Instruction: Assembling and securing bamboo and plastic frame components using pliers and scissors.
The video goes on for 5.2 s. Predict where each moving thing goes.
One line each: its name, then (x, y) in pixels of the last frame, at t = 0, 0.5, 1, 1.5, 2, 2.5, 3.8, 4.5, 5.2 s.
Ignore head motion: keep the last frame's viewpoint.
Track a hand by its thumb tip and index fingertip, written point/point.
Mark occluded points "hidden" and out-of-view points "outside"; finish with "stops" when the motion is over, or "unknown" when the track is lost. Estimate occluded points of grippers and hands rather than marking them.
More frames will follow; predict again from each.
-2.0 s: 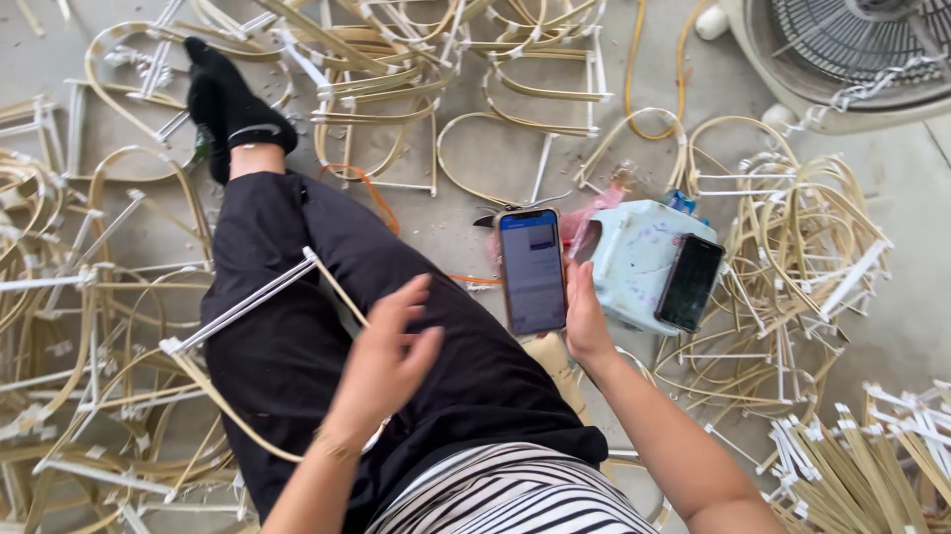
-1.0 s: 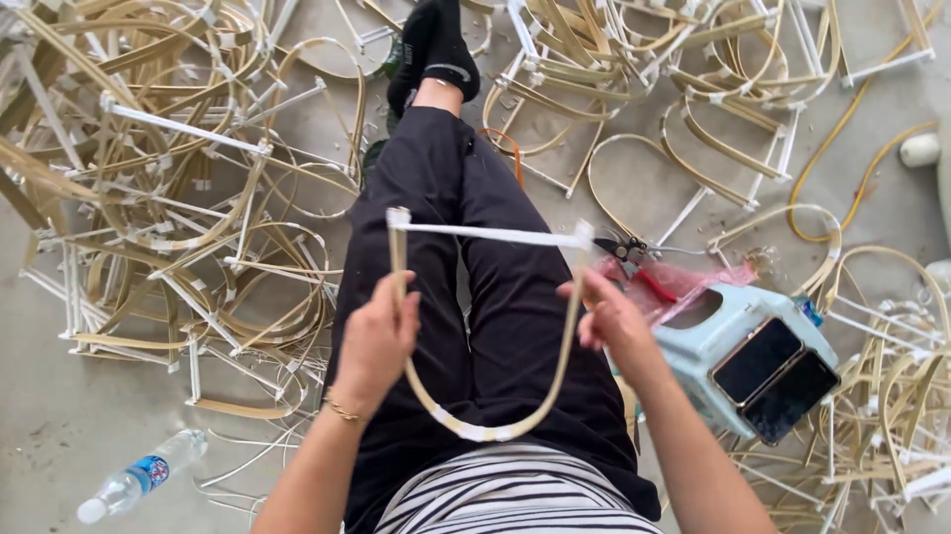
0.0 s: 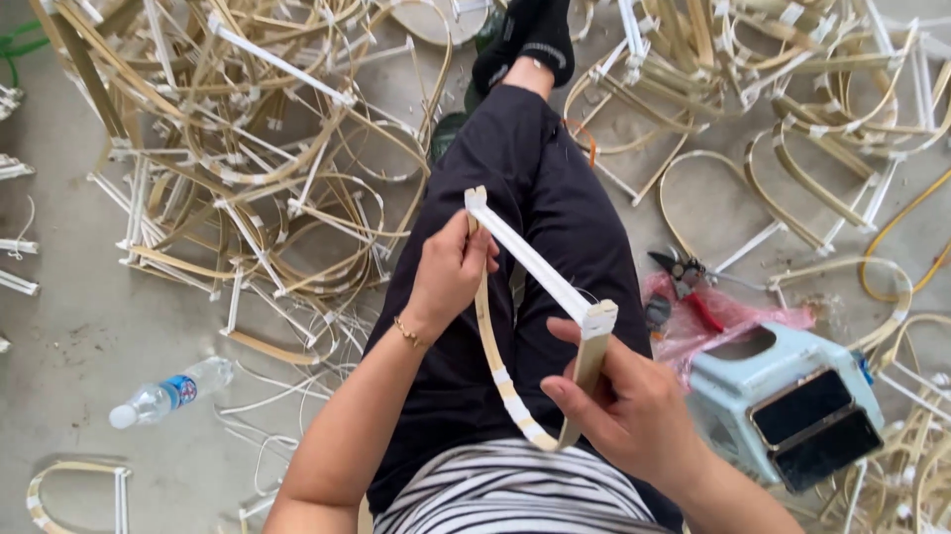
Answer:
U-shaped bamboo frame with white crossbar: (535, 326) (660, 324) (672, 392) (635, 445) (635, 428) (591, 371) (324, 227) (574, 371) (582, 391)
red-handled pruning shears: (689, 279) (689, 279) (689, 279) (689, 279) (689, 279) (689, 279) (661, 243) (636, 360) (624, 367)
left hand: (485, 223)/(486, 236) (564, 360)/(584, 303) (568, 437)/(598, 396) (628, 324)/(640, 315) (608, 420)/(590, 418) (599, 444)/(593, 424) (323, 170)/(338, 183) (568, 310)/(592, 306) (562, 323)/(577, 330)
right hand: (550, 385)/(559, 329) (681, 290)/(669, 255) (657, 316)/(637, 280) (575, 347)/(565, 331) (637, 416)/(631, 443) (632, 429)/(619, 444) (670, 273)/(692, 251) (641, 438)/(626, 336) (633, 441)/(610, 337)

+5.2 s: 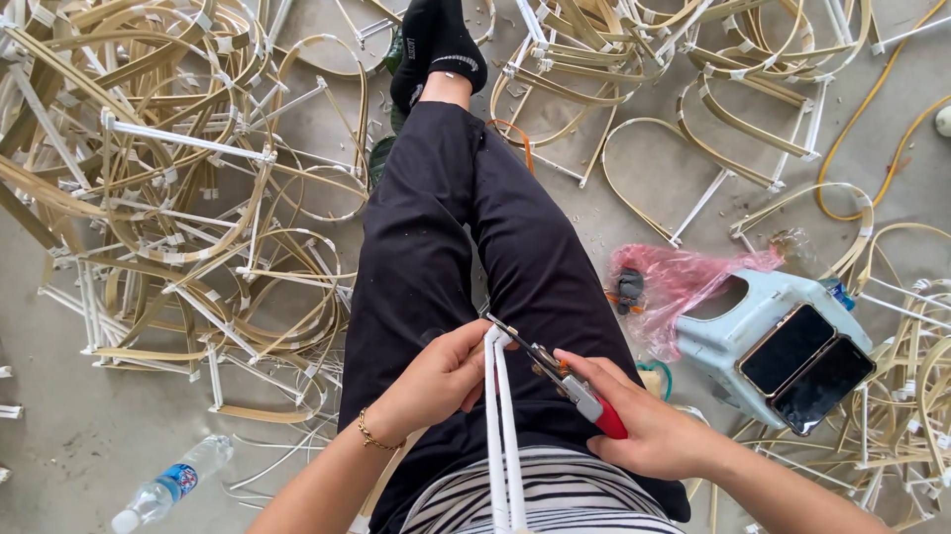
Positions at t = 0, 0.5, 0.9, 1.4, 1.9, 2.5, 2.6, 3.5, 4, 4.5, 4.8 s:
U-shaped bamboo frame with white crossbar: (498, 430) (496, 425) (482, 387) (409, 378) (516, 271) (568, 331) (492, 278) (568, 283) (498, 268) (431, 256) (453, 264)
red-handled pruning shears: (565, 380) (555, 364) (622, 273) (682, 239) (684, 256) stops
small gray-wrapped scraper tool: (629, 289) (629, 289) (629, 289) (629, 289) (630, 286) (529, 289) (521, 299) (503, 296) (587, 222) (553, 234) (625, 206)
left hand: (498, 349)/(516, 351) (495, 343)/(513, 343) (452, 290)/(468, 279) (336, 414)/(302, 372) (483, 318)/(493, 298) (489, 325)/(508, 310) (484, 329)/(505, 325) (490, 332)/(503, 306) (460, 343)/(476, 331) (433, 353)/(449, 322) (431, 352)/(446, 318)
right hand: (593, 449)/(554, 348) (564, 405)/(548, 356) (578, 345)/(572, 289) (635, 274)/(689, 267) (613, 292)/(630, 287) (507, 293)/(508, 281) (506, 301)/(501, 286) (486, 297)/(506, 252) (529, 215)/(549, 183) (505, 243)/(534, 190) (542, 214)/(556, 174)

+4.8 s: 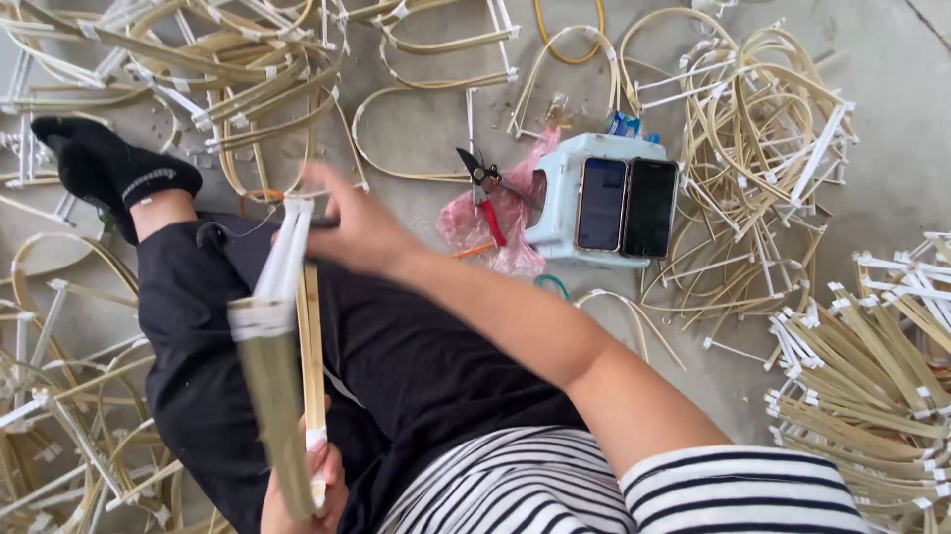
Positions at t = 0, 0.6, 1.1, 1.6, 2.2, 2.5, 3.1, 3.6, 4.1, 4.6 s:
U-shaped bamboo frame with white crossbar: (285, 356) (271, 369) (217, 372) (145, 372) (258, 360) (254, 371) (303, 358) (302, 336) (266, 419) (264, 454)
small gray-wrapped scraper tool: (321, 224) (306, 241) (288, 375) (330, 405) (321, 389) (312, 313) (326, 277) (427, 255) (444, 236) (460, 219)
left hand: (319, 443)/(322, 400) (308, 468)/(308, 422) (304, 448)/(305, 402) (132, 475)/(105, 474) (340, 422)/(347, 419) (344, 435)/(343, 391) (334, 440)/(334, 400) (280, 433)/(285, 401) (220, 459)/(152, 410) (262, 480)/(222, 428)
right hand: (277, 278)/(282, 229) (266, 292)/(266, 249) (268, 388)/(258, 306) (327, 430)/(289, 386) (303, 419)/(302, 354) (291, 355)/(299, 292) (297, 304)/(307, 263) (413, 276)/(425, 260) (327, 390)/(272, 341) (309, 456)/(258, 413)

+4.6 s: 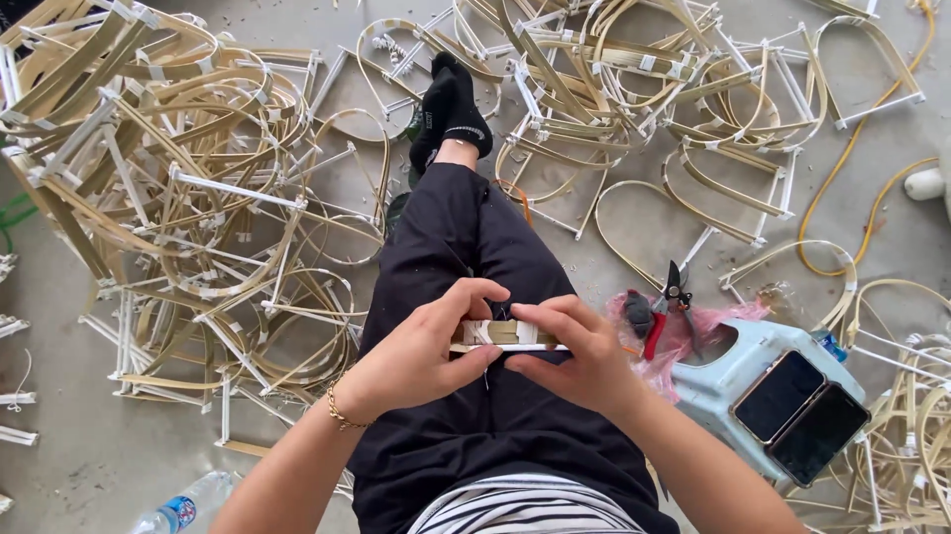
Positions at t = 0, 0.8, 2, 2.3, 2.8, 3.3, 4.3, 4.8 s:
U-shaped bamboo frame with white crossbar: (502, 334) (487, 337) hidden hidden (451, 319) (416, 310) (414, 199) (407, 233)
green-handled scissors: (667, 434) (667, 434) (667, 434) (667, 434) (667, 434) (667, 434) (634, 391) (663, 374)
left hand: (496, 349)/(501, 296) (458, 299)/(485, 304) unknown
right hand: (513, 361)/(521, 306) (531, 343)/(520, 325) (485, 369)/(481, 377) (515, 358)/(506, 359) (694, 394)/(723, 374) (712, 369)/(750, 356) (631, 401)/(646, 399) (647, 398)/(637, 385)

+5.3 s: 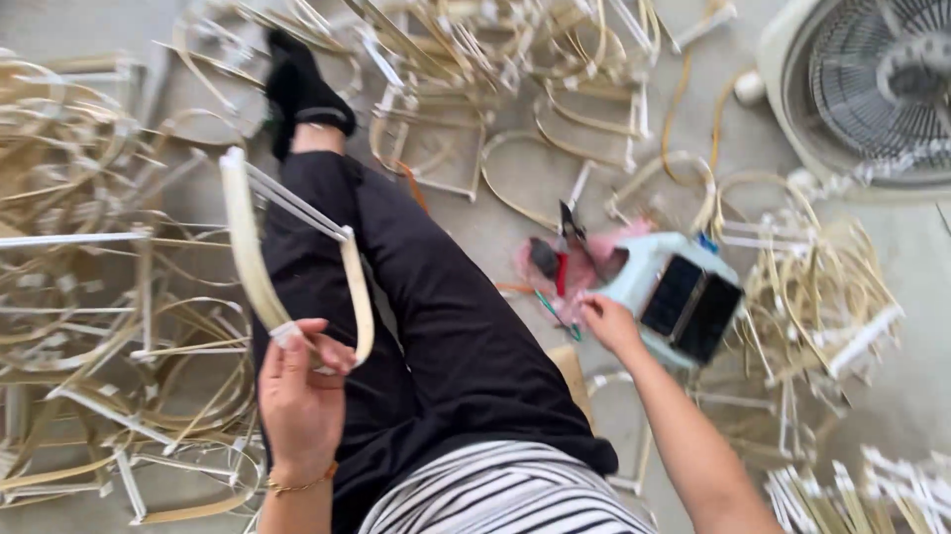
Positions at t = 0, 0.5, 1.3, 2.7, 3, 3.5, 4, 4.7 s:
U-shaped bamboo frame with white crossbar: (297, 270) (306, 215) (307, 267) (323, 288) (307, 268) (298, 293) (348, 256) (213, 293)
green-handled scissors: (557, 313) (539, 286) hidden (327, 494) (348, 493) (361, 447) (454, 349) (409, 431)
left hand: (292, 342)/(319, 330) (279, 295)/(310, 288) (257, 307)/(330, 262) (352, 341)/(387, 307) (331, 334)/(367, 299) (294, 317)/(345, 285) (246, 313)/(298, 298) (252, 302)/(313, 274)
right hand: (584, 309)/(584, 300) (547, 326)/(537, 310) (554, 313)/(528, 295) (444, 353)/(424, 404) (455, 367)/(459, 385) (403, 356)/(406, 319) (466, 309)/(474, 285) (471, 317)/(464, 283)

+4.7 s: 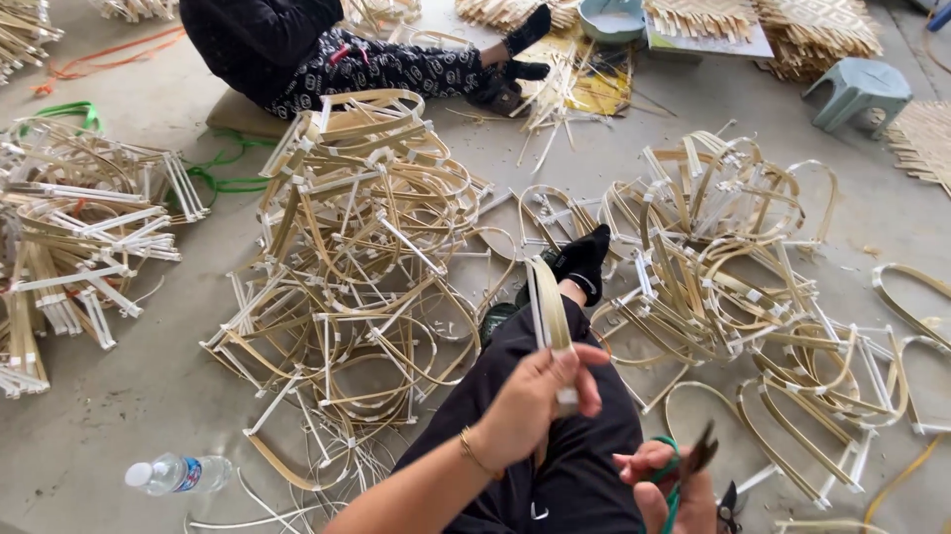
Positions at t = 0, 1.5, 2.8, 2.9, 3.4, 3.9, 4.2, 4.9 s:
U-shaped bamboo frame with white crossbar: (550, 334) (548, 333) (574, 364) (572, 375) (538, 356) (567, 358) (552, 345) (573, 344)
green-handled scissors: (676, 472) (592, 501) (628, 461) (623, 462) (591, 486) (585, 476) (582, 470) (671, 500)
left hand: (568, 352)/(601, 366) (563, 385)/(604, 373) (593, 353)/(609, 325) (588, 351)/(606, 329) (548, 325)/(586, 318) (564, 364)/(602, 351) (563, 366)/(599, 354) (593, 417)/(613, 383)
right hand: (647, 485)/(651, 459) (591, 482)/(585, 526) (584, 454)/(606, 443) (582, 456)/(600, 450) (614, 461)/(559, 492) (608, 445)/(550, 475) (587, 450)/(572, 499) (660, 509)/(686, 504)

